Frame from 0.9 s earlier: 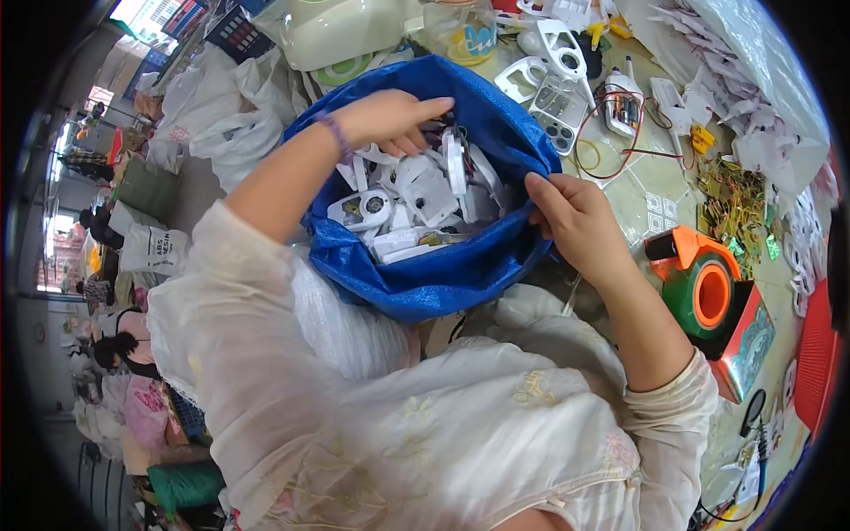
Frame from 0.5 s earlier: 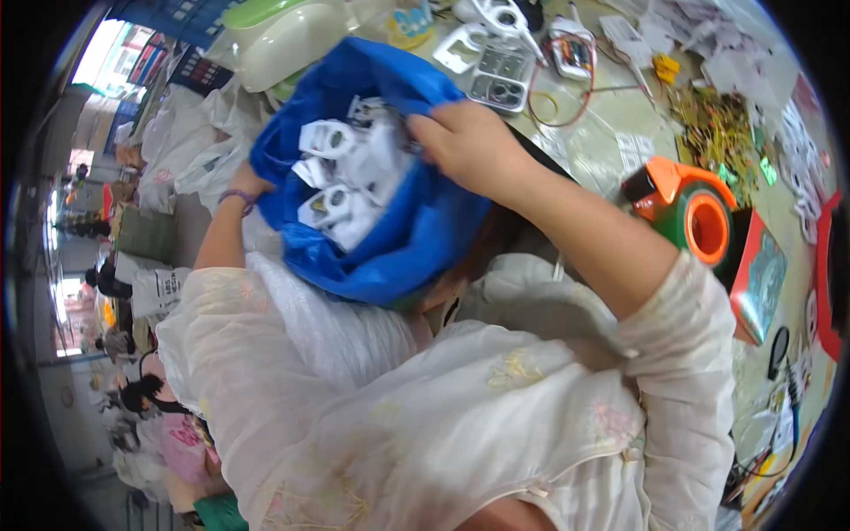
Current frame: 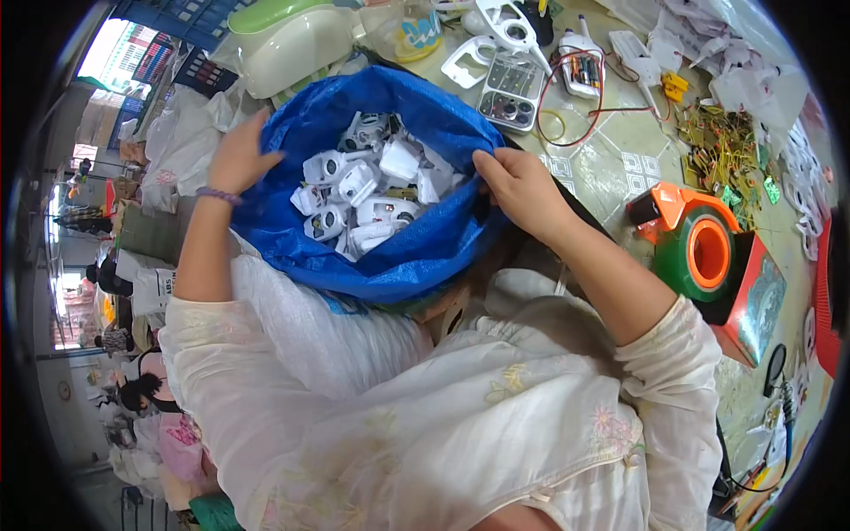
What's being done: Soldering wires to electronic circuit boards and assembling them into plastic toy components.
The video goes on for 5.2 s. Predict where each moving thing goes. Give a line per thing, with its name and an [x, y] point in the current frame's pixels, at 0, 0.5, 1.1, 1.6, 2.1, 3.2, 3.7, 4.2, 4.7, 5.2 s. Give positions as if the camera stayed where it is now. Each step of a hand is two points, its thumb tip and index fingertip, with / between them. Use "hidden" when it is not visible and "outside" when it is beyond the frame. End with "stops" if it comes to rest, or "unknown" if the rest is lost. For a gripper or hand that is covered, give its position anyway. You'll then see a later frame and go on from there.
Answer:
white toy casing with antenna: [635, 57] [635, 57] [641, 72] [635, 82] [722, 28] [695, 197] [735, 206] [727, 215] stops
green circuit board with yellow wires: hidden hidden hidden hidden hidden hidden hidden hidden [760, 120] [774, 302]
left hand: [276, 149]/[269, 120] [451, 154]/[430, 134] [627, 57]/[632, 57] [640, 83]/[627, 52] outside [713, 107]/[705, 122] [745, 118]/[741, 111] [710, 116]/[705, 105] [759, 97]/[749, 94] [744, 308]/[767, 313]

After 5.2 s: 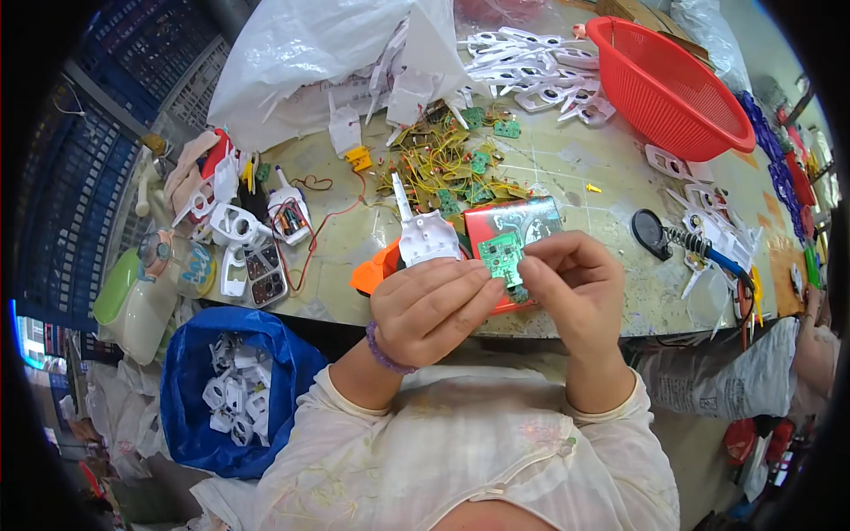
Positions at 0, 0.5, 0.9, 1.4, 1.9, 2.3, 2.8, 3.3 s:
green circuit board with yellow wires: [503, 259] [526, 273] [524, 247] [523, 243] [523, 246] [520, 244] [513, 276] [513, 266]
left hand: [482, 292]/[493, 281] [469, 261]/[495, 250] [491, 264]/[487, 246] [490, 273]/[485, 265] [489, 284]/[487, 274] [483, 275]/[483, 270] [488, 295]/[494, 282] [491, 293]/[494, 283]
right hand: [525, 267]/[532, 242] [555, 258]/[538, 247] [540, 236]/[539, 223] [516, 276]/[521, 259] [513, 283]/[518, 271] [522, 260]/[532, 239] [521, 282]/[509, 248] [720, 292]/[721, 290]

